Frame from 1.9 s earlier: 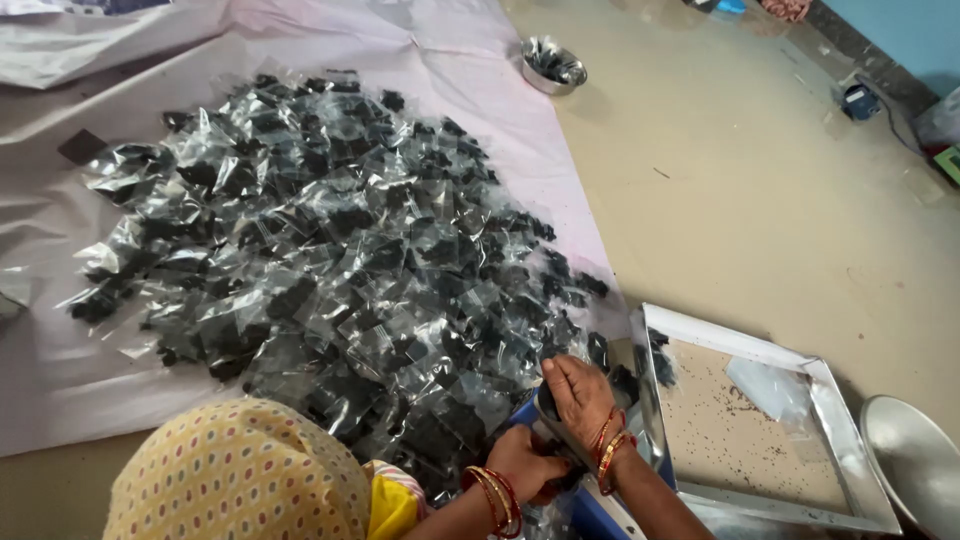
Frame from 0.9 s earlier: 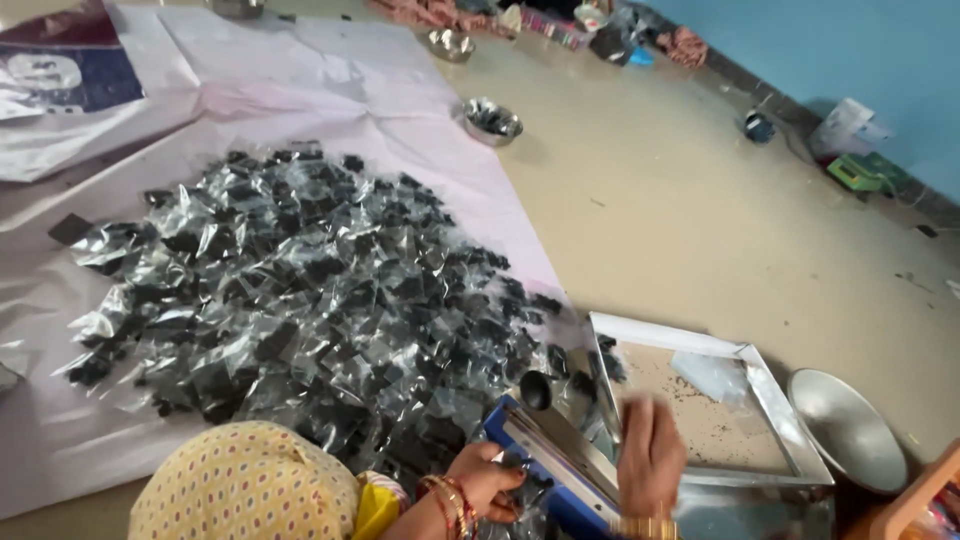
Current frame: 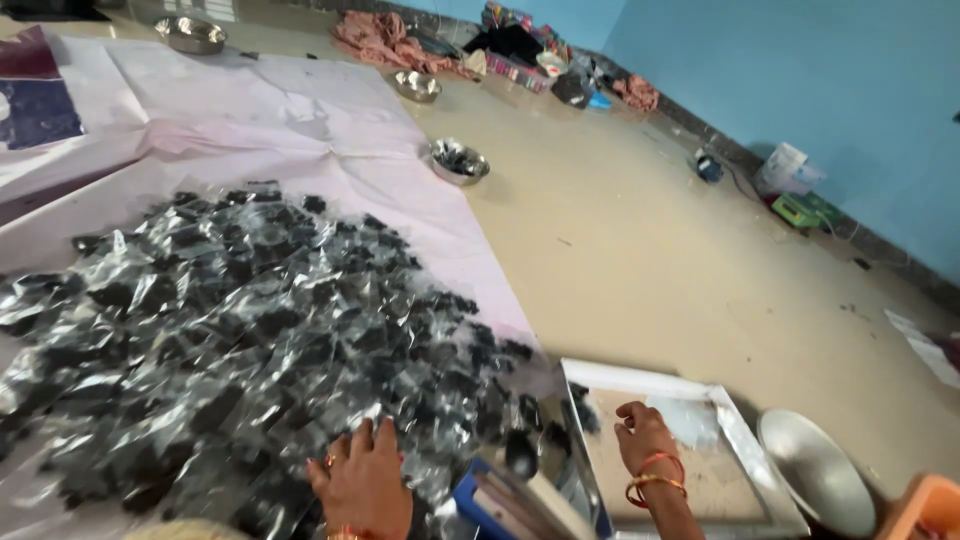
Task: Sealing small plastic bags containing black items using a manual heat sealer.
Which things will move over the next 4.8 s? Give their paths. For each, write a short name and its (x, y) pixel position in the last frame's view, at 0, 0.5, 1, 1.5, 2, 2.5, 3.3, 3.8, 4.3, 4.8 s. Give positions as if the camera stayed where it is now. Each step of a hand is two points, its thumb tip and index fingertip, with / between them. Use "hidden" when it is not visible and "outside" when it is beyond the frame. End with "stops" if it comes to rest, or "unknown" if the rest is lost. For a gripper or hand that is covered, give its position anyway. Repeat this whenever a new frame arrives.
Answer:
blue manual heat sealer: (533, 507) (533, 507) (533, 507) (533, 507) (533, 507) (533, 507) (533, 537) (522, 536) (519, 530) (551, 526)
small clear bag of black items: (578, 393) (606, 371) (523, 492) (511, 528) (498, 538) outside outside stops
left hand: (396, 476)/(383, 413) (452, 468)/(454, 454) (497, 486)/(501, 473) (502, 497)/(504, 485) (500, 498)/(500, 491) (499, 539)/(501, 531) (512, 525)/outside (510, 518)/(496, 538) (506, 519)/(495, 539) (499, 522)/(496, 528)
right hand: (619, 424)/(622, 412) (625, 378)/(623, 378) (549, 503)/(544, 489) (537, 520)/(524, 505) (528, 536)/(524, 528) outside/(531, 533) (501, 430)/(506, 451) (484, 435)/(494, 449) (487, 448)/(484, 439) (629, 469)/(616, 473)

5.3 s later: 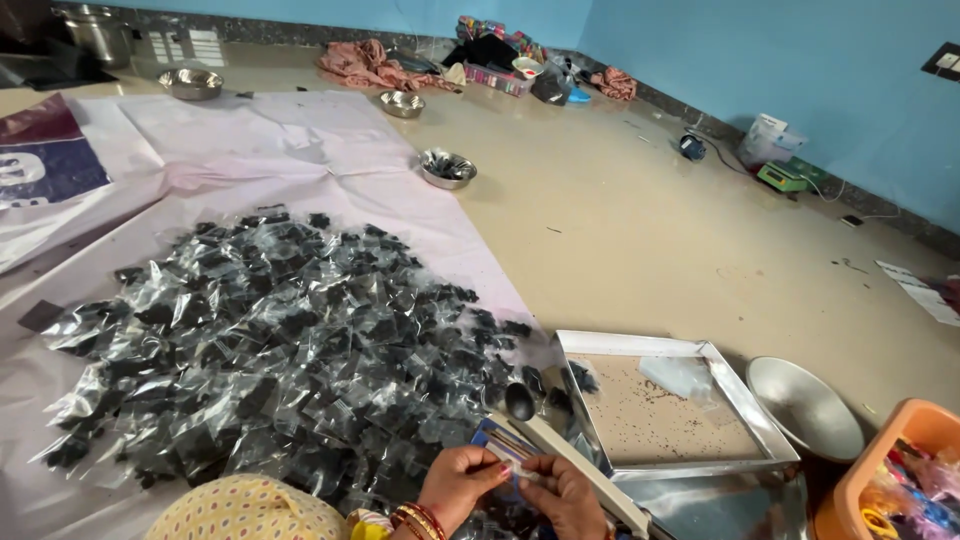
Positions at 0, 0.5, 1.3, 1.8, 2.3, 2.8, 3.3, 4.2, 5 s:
blue manual heat sealer: (558, 462) (558, 462) (558, 462) (558, 462) (558, 462) (558, 462) (558, 462) (558, 462) (524, 447)
small clear bag of black items: (510, 480) (455, 456) hidden hidden hidden hidden hidden hidden hidden
small clear bag of black items: hidden hidden (550, 436) (523, 458) (517, 478) (509, 493) (516, 479) (531, 473) (520, 470)
left hand: (505, 467)/(507, 470) (445, 447)/(441, 449) (526, 429)/(517, 422) (517, 436)/(523, 430) (520, 453)/(520, 452) (513, 456)/(513, 454) (510, 459)/(510, 462) (519, 468)/(520, 475) (517, 451)/(513, 470)
right hand: (526, 480)/(528, 468) (604, 406)/(607, 402) (574, 418)/(570, 409) (537, 452)/(535, 423) (543, 472)/(539, 460) (528, 495)/(520, 484) (544, 479)/(538, 467) (563, 479)/(562, 474) (498, 370)/(503, 380)

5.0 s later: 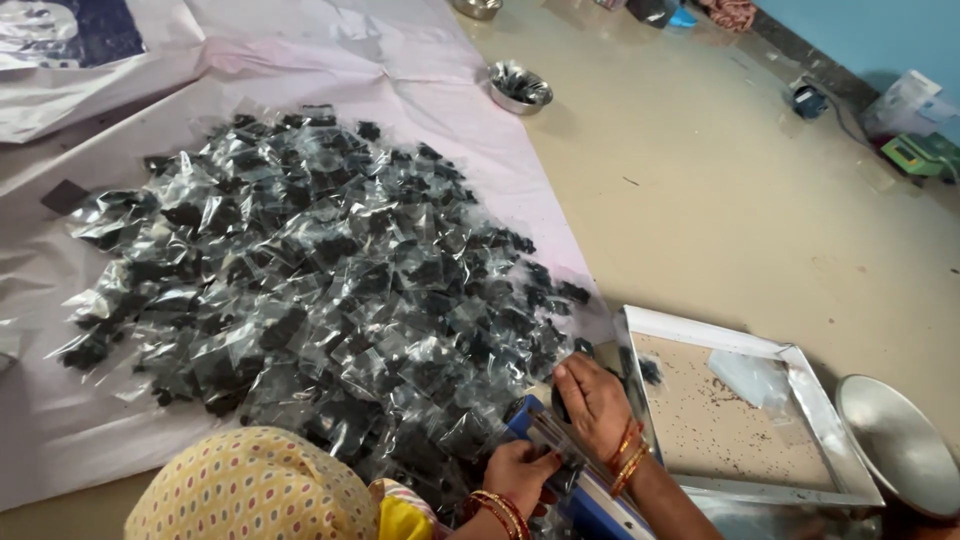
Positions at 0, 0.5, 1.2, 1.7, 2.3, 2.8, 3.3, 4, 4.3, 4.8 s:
blue manual heat sealer: (579, 471) (572, 457) (569, 458) (612, 479) stops
small clear bag of black items: (558, 474) (563, 468) (553, 469) (571, 519) (572, 506) (550, 493) (537, 480) hidden hidden hidden
small clear bag of black items: (650, 369) (650, 369) (650, 369) (650, 369) (650, 369) (650, 369) (650, 369) (620, 450) (591, 464) (584, 485)
left hand: (558, 452)/(550, 471) (561, 449)/(554, 466) (554, 449)/(547, 464) (572, 491)/(572, 492) (576, 482)/(568, 480) (556, 450)/(551, 453) (541, 438)/(544, 426) (590, 461)/(589, 433) (592, 465)/(598, 462) (605, 488)/(610, 489)
right hand: (559, 367)/(562, 379) (538, 370)/(550, 383) (535, 375)/(543, 385) (617, 494)/(612, 486) (584, 509)/(580, 493) (571, 501)/(573, 509) (673, 418)/(679, 413) (674, 444)/(658, 433) (671, 466)/(668, 457) (620, 507)/(610, 470)

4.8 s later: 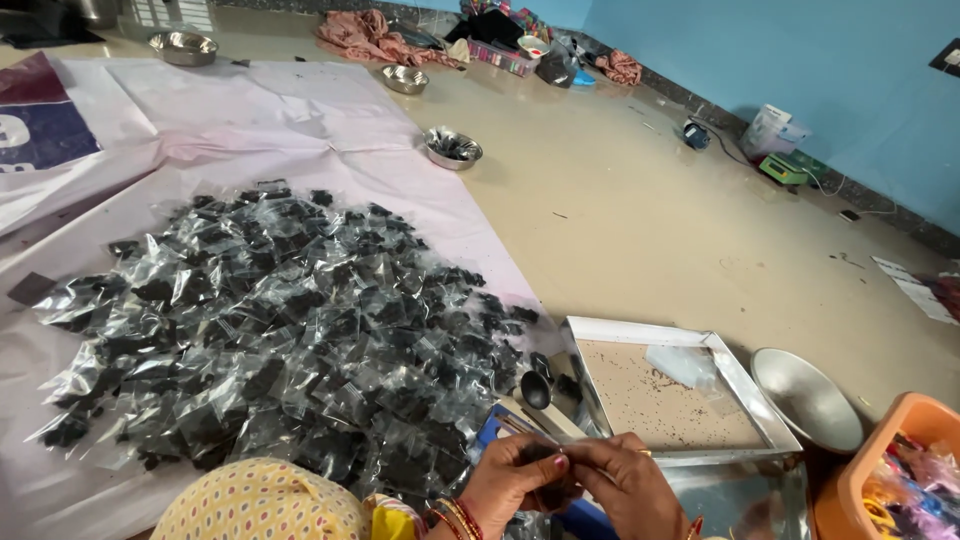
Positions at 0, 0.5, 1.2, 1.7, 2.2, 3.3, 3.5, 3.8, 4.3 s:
blue manual heat sealer: (558, 450) (558, 450) (558, 450) (558, 450) (558, 450) (539, 455) (537, 453) (537, 454) (567, 466)
small clear bag of black items: (552, 474) (552, 474) (553, 460) (533, 479) (523, 485) (533, 475) (532, 478) (532, 478) (525, 472)
left hand: (559, 455)/(565, 458) (551, 446)/(560, 450) (546, 442)/(547, 439) (523, 456)/(522, 455) (517, 450)/(513, 450) (530, 449)/(523, 459) (526, 451)/(521, 462) (525, 449)/(522, 463) (518, 448)/(518, 455)
right hand: (576, 473)/(564, 445) (575, 458)/(581, 446) (576, 458)/(575, 458) (559, 470)/(553, 474) (547, 473)/(545, 474) (511, 391)/(511, 391) (509, 390)/(509, 390) (506, 391)/(510, 391) (557, 379)/(560, 365)

